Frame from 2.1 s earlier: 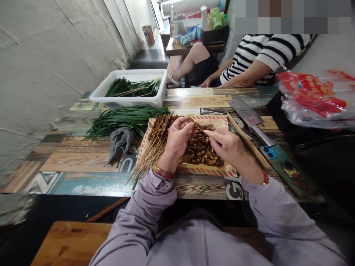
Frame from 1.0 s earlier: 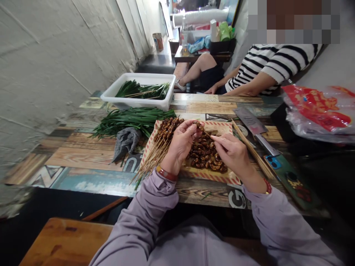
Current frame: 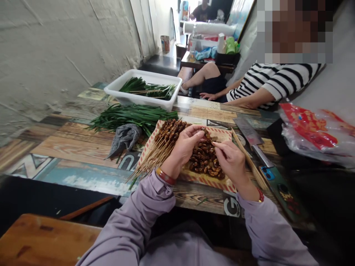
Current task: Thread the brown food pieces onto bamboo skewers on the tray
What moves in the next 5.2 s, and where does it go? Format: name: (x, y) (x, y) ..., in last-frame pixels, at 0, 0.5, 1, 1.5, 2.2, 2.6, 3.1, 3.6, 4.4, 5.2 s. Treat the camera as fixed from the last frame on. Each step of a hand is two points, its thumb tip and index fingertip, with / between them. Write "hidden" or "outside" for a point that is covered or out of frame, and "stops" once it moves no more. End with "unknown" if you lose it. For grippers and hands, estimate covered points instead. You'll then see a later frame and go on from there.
bamboo skewer: (213, 143) (213, 144) (213, 144) (211, 143) (210, 143) (211, 142) (214, 141) (226, 135) stops
brown food piece: (206, 133) (206, 136) (208, 136) (203, 132) (201, 131) (205, 132) (210, 133) (221, 128) stops
left hand: (207, 132)/(206, 129) (207, 133)/(208, 130) (207, 134)/(210, 132) (200, 126)/(203, 126) (200, 126)/(203, 127) (205, 129)/(206, 130) (208, 130)/(209, 128) (210, 145)/(212, 143) (211, 149)/(213, 151) (209, 154)/(210, 153)
right hand: (218, 148)/(211, 145) (217, 148)/(211, 146) (217, 148)/(210, 146) (215, 150)/(210, 148) (215, 150)/(209, 147) (216, 149)/(210, 146) (220, 147)/(213, 143) (229, 141)/(222, 137) stops

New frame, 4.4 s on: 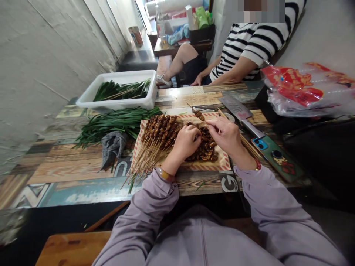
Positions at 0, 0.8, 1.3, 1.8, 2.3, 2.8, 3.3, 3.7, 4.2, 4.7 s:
bamboo skewer: (205, 121) (208, 120) (203, 125) (198, 131) stops
brown food piece: (199, 115) (201, 113) (195, 118) (190, 127) stops
brown food piece: hidden hidden (182, 123) (175, 118) (179, 119) (181, 123) (178, 121) (172, 119) (175, 120) (179, 120)
left hand: (199, 137)/(201, 137) (198, 142)/(199, 140) (182, 120)/(178, 121) (174, 119)/(173, 116) (178, 118)/(175, 120) (181, 121)/(181, 121) (177, 120)/(175, 118) (172, 117)/(169, 117) (175, 119)/(171, 118) (179, 119)/(176, 118)
right hand: (211, 126)/(204, 124) (212, 124)/(205, 122) (208, 129)/(202, 128) (205, 134)/(199, 134) stops

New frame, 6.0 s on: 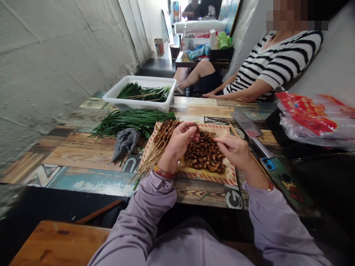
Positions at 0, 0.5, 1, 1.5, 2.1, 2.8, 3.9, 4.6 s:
brown food piece: (196, 130) (195, 129) (194, 128) (193, 127) (190, 126) (191, 126) (192, 127) (193, 128)
left hand: (198, 129)/(195, 126) (196, 129)/(190, 125) (194, 128)/(189, 124) (193, 127)/(188, 124) (190, 124)/(185, 125) (190, 123)/(185, 125) (193, 125)/(186, 125) (193, 127)/(186, 126)

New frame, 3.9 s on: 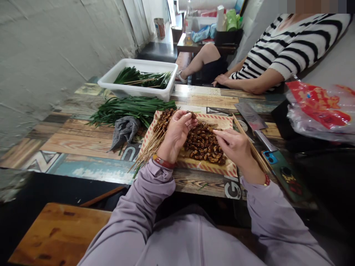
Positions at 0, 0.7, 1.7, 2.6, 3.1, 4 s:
left hand: (193, 114)/(186, 114) (194, 116)/(187, 115) (194, 110)/(195, 112) (196, 113)/(197, 114) (197, 114)/(198, 114) (204, 119)/(206, 118)

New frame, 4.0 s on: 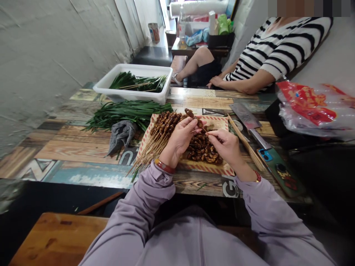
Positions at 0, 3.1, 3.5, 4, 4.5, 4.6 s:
bamboo skewer: (204, 130) (195, 126) (196, 128) (197, 130) (200, 130) (201, 131)
brown food piece: (189, 113) (184, 111) (185, 110) (183, 108) (186, 109) (188, 108)
right hand: (209, 136)/(205, 136) outside (187, 162)/(184, 160) (202, 138)/(200, 138) (205, 137)/(200, 137) (206, 138)/(201, 137)

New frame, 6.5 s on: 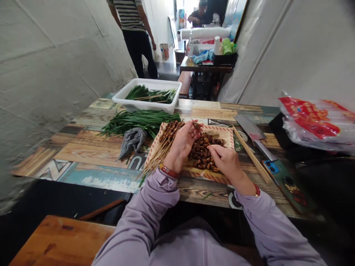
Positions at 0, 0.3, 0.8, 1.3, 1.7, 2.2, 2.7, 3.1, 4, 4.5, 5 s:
bamboo skewer: (206, 143) (206, 142) (207, 142) (205, 142) (205, 143) (206, 141) (209, 140) (208, 139) (226, 131) (229, 129) (228, 129)
brown food piece: (197, 127) (197, 128) (199, 128) (198, 128) (198, 128) (199, 126) (200, 124) (199, 123) (212, 120) (217, 117) (216, 119)
left hand: (194, 121)/(198, 122) (196, 123)/(198, 125) (198, 124)/(198, 126) (198, 124)/(198, 126) (197, 124)/(199, 126) (198, 123)/(199, 124) (210, 135)/(206, 127) (210, 135)/(206, 128) (205, 135)/(205, 130) (202, 139)/(205, 138) (203, 138)/(202, 138)
right hand: (211, 149)/(207, 151) (211, 149)/(208, 151) (212, 149)/(209, 149) (211, 150)/(206, 150) (210, 149)/(206, 151) (211, 148)/(207, 149) (211, 146)/(206, 146) (211, 146)/(206, 143) (231, 137)/(225, 134) (235, 135)/(229, 133) (234, 135)/(228, 133)

